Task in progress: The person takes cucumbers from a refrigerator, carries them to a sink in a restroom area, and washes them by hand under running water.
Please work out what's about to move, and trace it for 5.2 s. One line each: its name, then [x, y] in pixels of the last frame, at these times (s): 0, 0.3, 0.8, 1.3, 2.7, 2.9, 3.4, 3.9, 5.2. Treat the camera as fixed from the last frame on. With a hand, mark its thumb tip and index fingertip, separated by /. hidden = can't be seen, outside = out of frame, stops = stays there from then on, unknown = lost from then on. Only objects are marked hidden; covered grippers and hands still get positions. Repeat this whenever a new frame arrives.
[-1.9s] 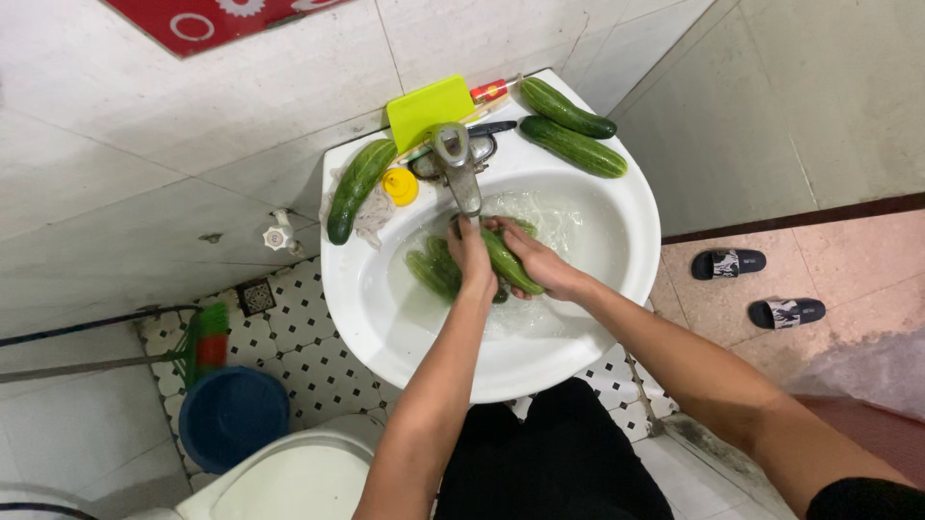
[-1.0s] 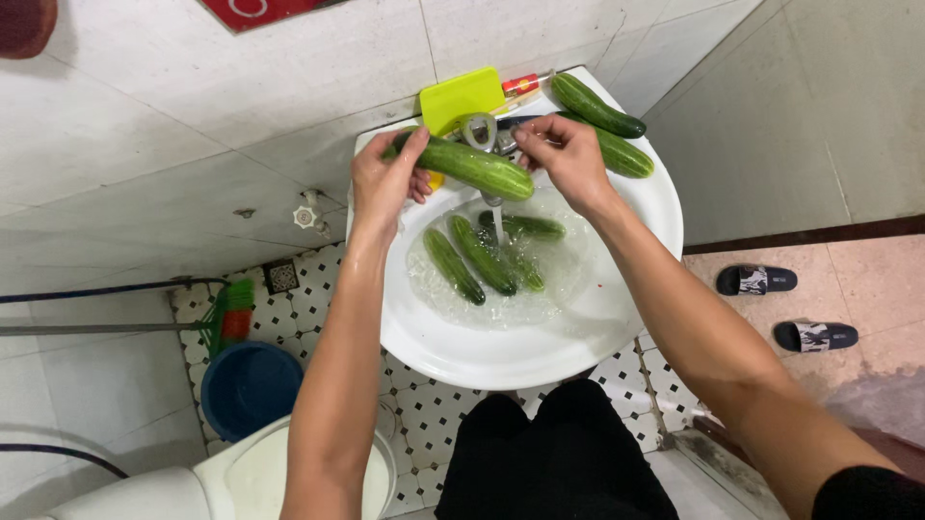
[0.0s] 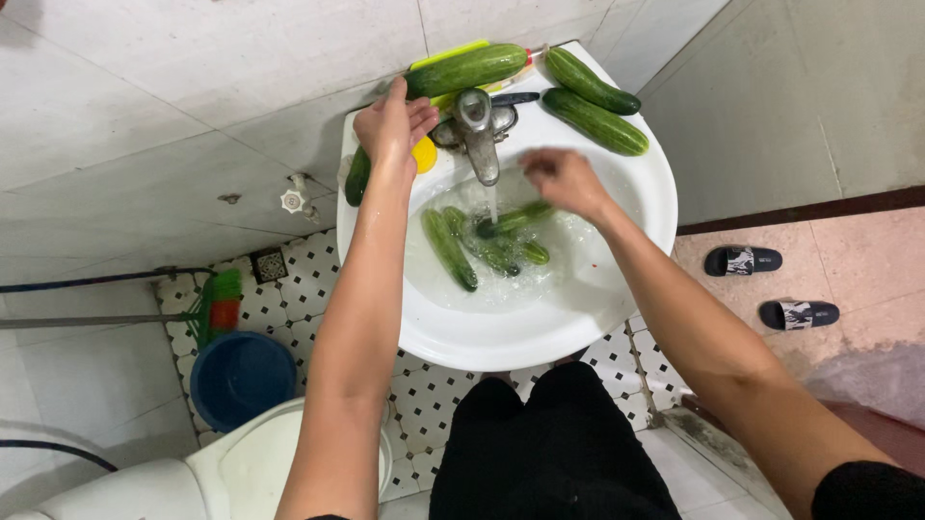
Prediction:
slender green cucumber: [516, 220] [505, 217] [484, 213] [495, 228] [496, 224] [511, 211] [585, 180] [535, 90] [532, 103]
plump green cucumber: [526, 250] [526, 250] [526, 250] [526, 250] [526, 250] [526, 250] [526, 250] [519, 237] [469, 222]
left hand: [397, 79]/[408, 91] [449, 201]/[455, 204] [471, 198]/[485, 209] [457, 180]/[472, 184] [458, 182]/[471, 210] [483, 183]/[509, 191] [528, 214]/[516, 204] [500, 255]/[497, 230] [486, 233]/[474, 232]
right hand: [534, 178]/[522, 159] [532, 235]/[529, 206] [497, 243]/[504, 212] [520, 260]/[505, 218] [501, 235]/[498, 223] [512, 196]/[511, 179] [588, 195]/[586, 173] [522, 138]/[559, 93] [486, 209]/[482, 195]

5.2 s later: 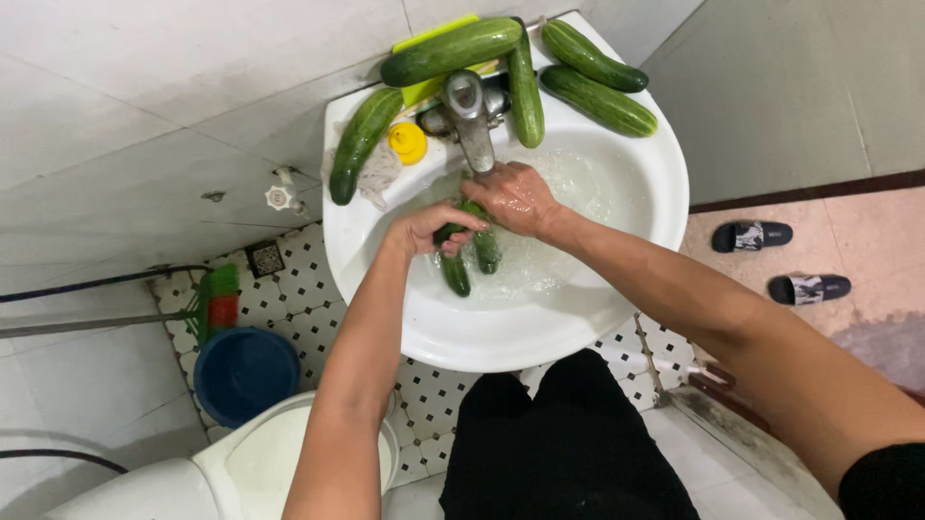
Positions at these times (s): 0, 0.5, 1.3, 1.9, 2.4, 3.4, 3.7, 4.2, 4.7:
plump green cucumber: [462, 221] [524, 209] [523, 217] [599, 87] [604, 83] [616, 87] stops
small green cucumber with dark tip: [452, 266] [452, 266] [484, 230] [520, 233] [502, 225] [481, 220] [549, 211] [483, 211] [542, 200]
left hand: [483, 229]/[470, 229] [491, 204]/[498, 188] [466, 196]/[457, 178] [513, 225]/[497, 227] [502, 224]/[490, 224] [492, 229]/[480, 231] [505, 197]/[509, 189] [468, 216]/[469, 208] [483, 253]/[471, 232]
right hand: [481, 204]/[475, 190] [515, 233]/[515, 228] [529, 243]/[527, 231] [600, 112]/[622, 61] [607, 116]/[629, 53] [502, 202]/[497, 187] [535, 232]/[539, 228] [497, 225]/[493, 213] [553, 229]/[542, 191]

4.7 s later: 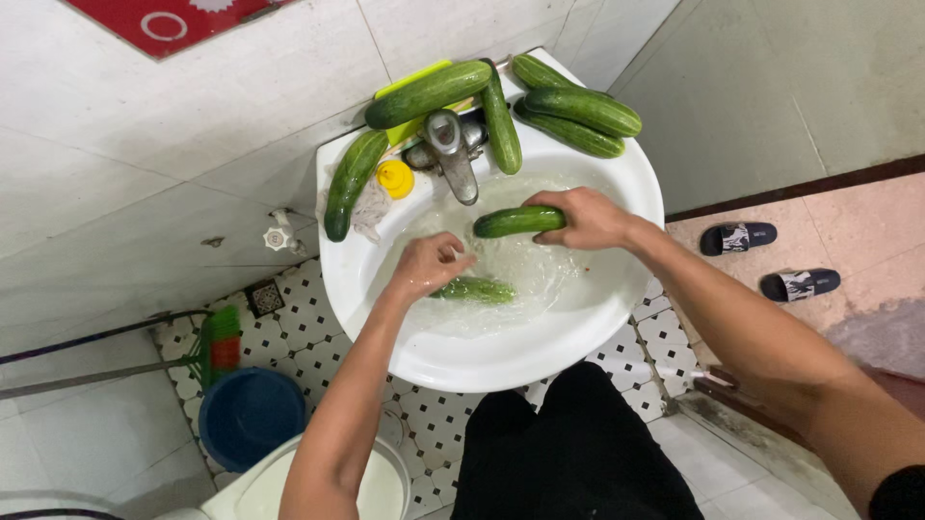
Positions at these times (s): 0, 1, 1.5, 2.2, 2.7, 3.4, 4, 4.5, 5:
small green cucumber with dark tip: [522, 221] [528, 244] [497, 261] [459, 282] [461, 273] [451, 254] [433, 276] [386, 315] [368, 318]
short dark green cucumber: [474, 290] [481, 231] [483, 244] [501, 244] [470, 234] [439, 197] [458, 291] [401, 328] [380, 334]
left hand: [473, 274]/[461, 255] [497, 248]/[482, 248] [452, 244]/[447, 233] [473, 244]/[465, 211] [464, 290]/[455, 263] [472, 274]/[444, 265] [439, 267]/[459, 244] [393, 301]/[420, 275] [376, 307]/[401, 279]
right hand: [538, 246]/[524, 212] [541, 251]/[518, 210] [468, 269]/[482, 262] [482, 256]/[483, 259] [478, 251]/[479, 228] [470, 218]/[436, 145] [453, 257]/[460, 211] [495, 246]/[497, 250] [402, 224]/[392, 209]

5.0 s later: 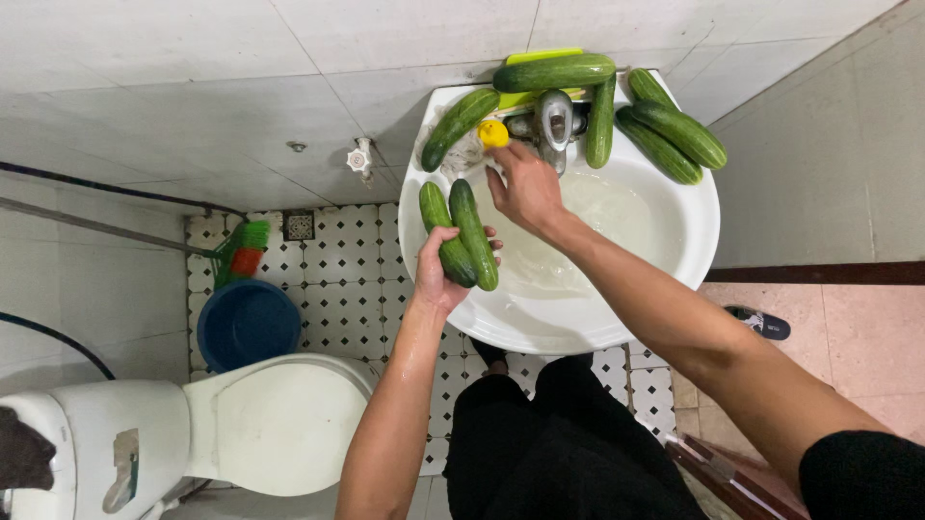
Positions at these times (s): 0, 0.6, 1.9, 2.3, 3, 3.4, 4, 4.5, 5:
large thick green cucumber: [555, 72] [555, 72] [554, 87] [472, 186] [478, 195] [494, 198] [502, 199] [493, 204] [507, 218]
slender green cucumber: [600, 118] [600, 118] [600, 118] [600, 118] [556, 119] [522, 179] [531, 179] [529, 171] [543, 199]
plump green cucumber: [679, 133] [679, 133] [679, 133] [679, 133] [679, 133] [679, 133] [605, 131] [504, 192] [516, 208]
small green cucumber with dark tip: [445, 234] [430, 234] [448, 195] [470, 224] [469, 227] [486, 227] [495, 229] [492, 232] [501, 240]
short dark green cucumber: [473, 234] [454, 218] [475, 177] [468, 150] [479, 156] hidden hidden hidden hidden
long curved green cucumber: [458, 126] [439, 122] [495, 160] [496, 144] [513, 171] [520, 142] [527, 144] [522, 141] [542, 161]
tapered dark green cucumber: [652, 91] [652, 91] [652, 91] [652, 91] [652, 91] [652, 91] [652, 91] [652, 91] [666, 109]
left hand: [453, 229]/[478, 217] [446, 228]/[455, 198] [454, 201]/[480, 158] [449, 187]/[480, 161] [458, 199]/[490, 167] [476, 208]/[516, 159] [484, 204]/[522, 163] [480, 201]/[503, 178] [491, 207]/[527, 178]
right hand: [493, 172]/[489, 156] [469, 145]/[453, 101] [565, 127]/[577, 79] [496, 194]/[507, 171] [559, 165]/[580, 111] [603, 152]/[611, 119] [607, 165]/[634, 120] [539, 199]/[567, 148] [654, 164]/[687, 92]

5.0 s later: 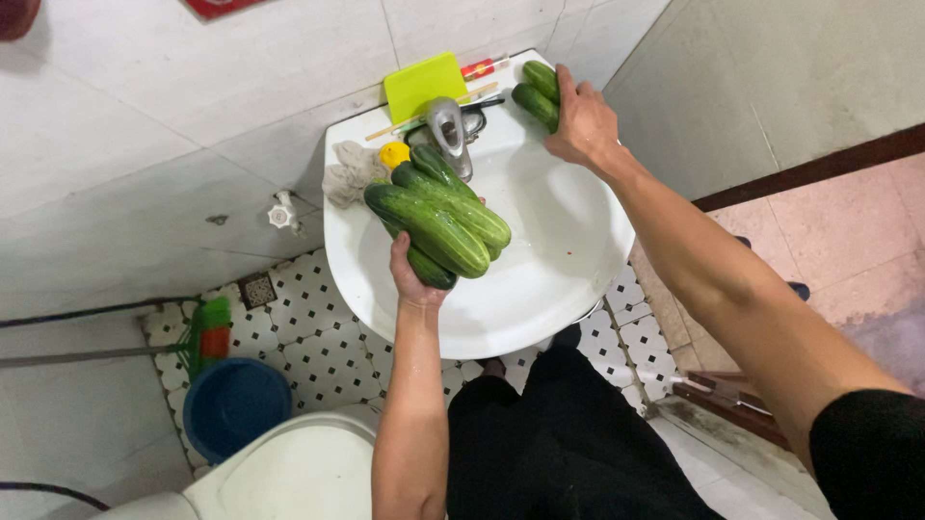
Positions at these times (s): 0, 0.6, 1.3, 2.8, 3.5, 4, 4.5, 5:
large thick green cucumber: [428, 235] [655, 271] outside [821, 242] [916, 294] outside outside outside
plump green cucumber: [432, 224] [676, 267] outside [880, 204] outside outside outside outside
small green cucumber with dark tip: [423, 261] [623, 264] [923, 270] [806, 275] [913, 351] outside outside outside
tapered dark green cucumber: [551, 84] [760, 242] outside outside hidden hidden hidden outside
straight striped green cucumber: [542, 108] [789, 206] outside hidden hidden hidden hidden hidden
left hand: [404, 233]/[435, 191] [636, 245]/[653, 240] outside/[911, 259] [840, 258]/[760, 208] outside/[923, 319] unknown
right hand: [556, 139]/[563, 63] [708, 269]/[719, 229] outside outside/[826, 123] [907, 201]/[871, 220] unknown

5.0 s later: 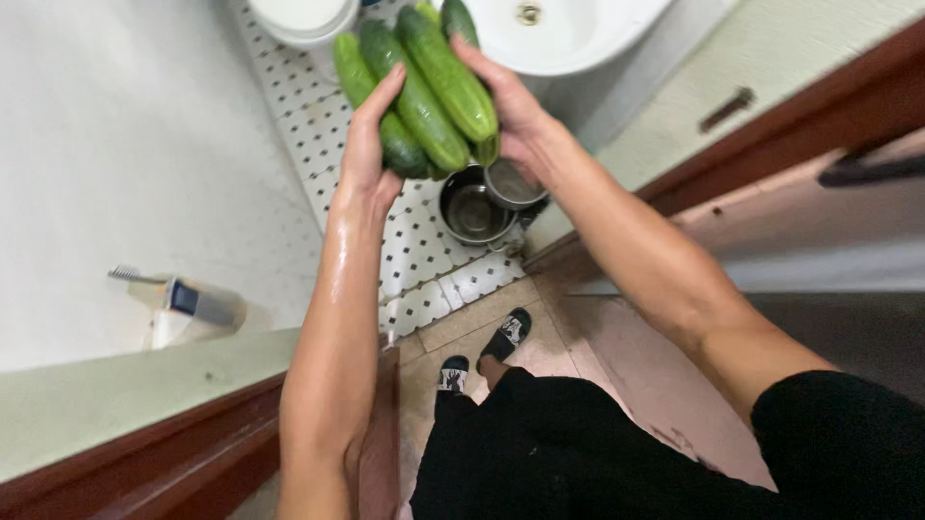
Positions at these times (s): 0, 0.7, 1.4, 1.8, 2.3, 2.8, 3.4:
large thick green cucumber: [415, 101] outside outside outside outside outside outside
plump green cucumber: [447, 75] outside outside outside outside outside outside
small green cucumber with dark tip: [379, 110] outside outside outside outside outside outside
tapered dark green cucumber: [460, 23] outside outside outside outside outside outside
left hand: [394, 72]/[413, 56] outside outside outside outside outside outside
right hand: [462, 36]/[415, 49] outside outside outside outside outside outside

